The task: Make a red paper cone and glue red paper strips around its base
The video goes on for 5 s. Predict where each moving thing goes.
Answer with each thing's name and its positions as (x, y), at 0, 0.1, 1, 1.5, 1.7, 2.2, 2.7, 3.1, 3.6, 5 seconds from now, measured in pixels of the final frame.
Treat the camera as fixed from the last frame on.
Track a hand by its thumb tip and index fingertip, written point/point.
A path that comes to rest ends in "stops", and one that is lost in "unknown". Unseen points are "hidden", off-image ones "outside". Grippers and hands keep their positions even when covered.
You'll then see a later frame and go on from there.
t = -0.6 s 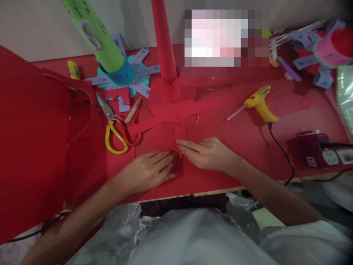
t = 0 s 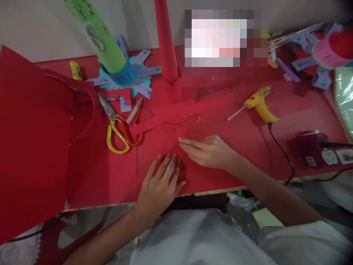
white pen: (135, 110) (135, 110) (173, 110) (200, 110) (200, 112) (190, 125) (185, 127) (185, 122) (183, 122) (182, 122)
short red paper strip: (180, 143) (180, 142) (176, 151) (178, 141) (178, 139) (176, 133) (173, 134) stops
left hand: (183, 177)/(180, 161) (183, 177)/(180, 160) (178, 173)/(174, 168) (178, 160)/(176, 161) (178, 157)/(177, 159) (177, 153)/(180, 151) stops
right hand: (189, 149)/(180, 147) (189, 150)/(180, 148) (118, 122)/(124, 121) (202, 115)/(186, 108) (199, 114)/(190, 110) (181, 130)/(186, 134) (177, 130)/(179, 132) (179, 125)/(181, 129) (177, 126)/(178, 128) (177, 125)/(177, 127)

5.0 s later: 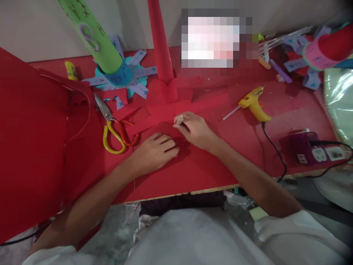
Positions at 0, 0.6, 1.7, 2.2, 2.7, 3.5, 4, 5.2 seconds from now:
white pen: (179, 121) (181, 121) (179, 122) (179, 122) (182, 120) (191, 114) (189, 117) (183, 123)
left hand: (175, 153)/(176, 150) (176, 153)/(176, 150) (176, 154)/(177, 150) (175, 154)/(177, 150) (172, 152)/(176, 150) (170, 151)/(178, 150) (170, 151)/(177, 150) (155, 124)/(153, 127)
right hand: (174, 125)/(174, 127) (175, 126)/(174, 128) (174, 126)/(176, 129) (173, 126)/(177, 129) (176, 125)/(181, 130) (181, 119)/(186, 126) (180, 122)/(183, 127) (176, 131)/(171, 124)

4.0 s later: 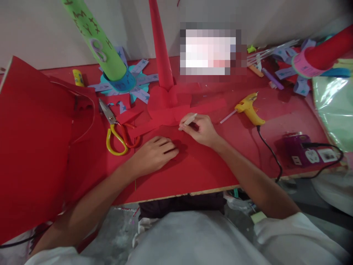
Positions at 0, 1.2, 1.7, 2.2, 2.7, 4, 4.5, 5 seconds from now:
scissors with yellow and red handles: (113, 127) (113, 127) (113, 127) (113, 127) (113, 127) (109, 125) (115, 120) (145, 127)
white pen: (188, 121) (181, 125) stops
short red paper strip: (169, 135) (165, 135) (168, 129) (169, 132) (167, 129) hidden hidden (106, 108)
left hand: (170, 153)/(177, 152) (157, 127)/(155, 130) (157, 131)/(153, 134) (159, 135)/(156, 137) (161, 135)/(158, 141) unknown
right hand: (179, 125)/(182, 130) (176, 133)/(171, 127) (184, 123)/(185, 113) (178, 129)/(182, 133) (180, 128)/(184, 128) (119, 136)/(107, 127) (124, 139)/(132, 126) (150, 154)/(159, 138)

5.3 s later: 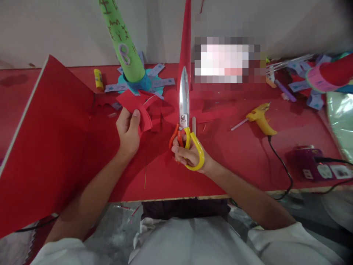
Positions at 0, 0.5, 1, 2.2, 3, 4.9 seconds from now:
scissors with yellow and red handles: (185, 125) (176, 136) (191, 134) (191, 130) (189, 133) (200, 130)
short red paper strip: (135, 109) (134, 111) (135, 2) (154, 36) (162, 43) (196, 72)
left hand: (137, 111)/(139, 115) (134, 113)/(135, 126) (154, 8)/(138, 74) (157, 27)/(149, 83) (162, 42)/(157, 81) (198, 71)/(179, 102)
right hand: (170, 147)/(179, 149) (176, 153)/(175, 150) (187, 153)/(179, 148) (179, 148)/(183, 148) (181, 148)/(183, 148) (189, 149)/(184, 145)

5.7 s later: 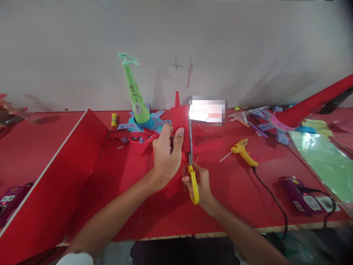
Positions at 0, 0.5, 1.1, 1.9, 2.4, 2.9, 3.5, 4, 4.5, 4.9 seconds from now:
scissors with yellow and red handles: (191, 162) (190, 162) (188, 160) (193, 160) (193, 159) (193, 159) (192, 159) (192, 157) stops
short red paper strip: (181, 126) (180, 125) (180, 131) (187, 138) (188, 138) (188, 138) (186, 138) (185, 137) (176, 128) (180, 122)
left hand: (182, 128)/(174, 142) (181, 123)/(175, 131) (180, 123)/(169, 139) (186, 129)/(175, 144) (186, 130)/(177, 143) (186, 129)/(176, 143) (185, 128)/(173, 142) (185, 127)/(174, 142) (180, 121)/(171, 130) (176, 118)/(173, 128)
right hand: (183, 176)/(185, 177) (182, 178)/(185, 179) (183, 175)/(178, 173) (187, 174)/(181, 169) (185, 172)/(182, 169) (186, 172)/(185, 172) (186, 171)/(187, 174) (181, 170)/(185, 173) (186, 167)/(186, 173) (186, 167)/(186, 173)

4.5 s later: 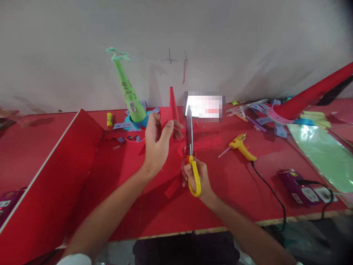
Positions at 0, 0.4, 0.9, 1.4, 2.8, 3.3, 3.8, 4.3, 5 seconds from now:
scissors with yellow and red handles: (190, 152) (190, 152) (188, 153) (194, 156) (194, 157) (167, 161) (121, 152) (115, 160) (117, 160)
left hand: (174, 118)/(166, 128) (170, 115)/(168, 125) (174, 118)/(170, 118) (176, 123)/(169, 127) (162, 174)/(159, 172) (173, 178)/(171, 186) (119, 165)/(117, 176) (104, 165)/(103, 168) (162, 156)/(162, 157)
right hand: (184, 164)/(184, 170) (183, 165)/(184, 170) (182, 167)/(183, 172) (188, 172)/(183, 174) (177, 168)/(186, 167) (173, 170)/(176, 162) (167, 192)/(155, 175) (186, 164)/(183, 167) (190, 163)/(184, 158)

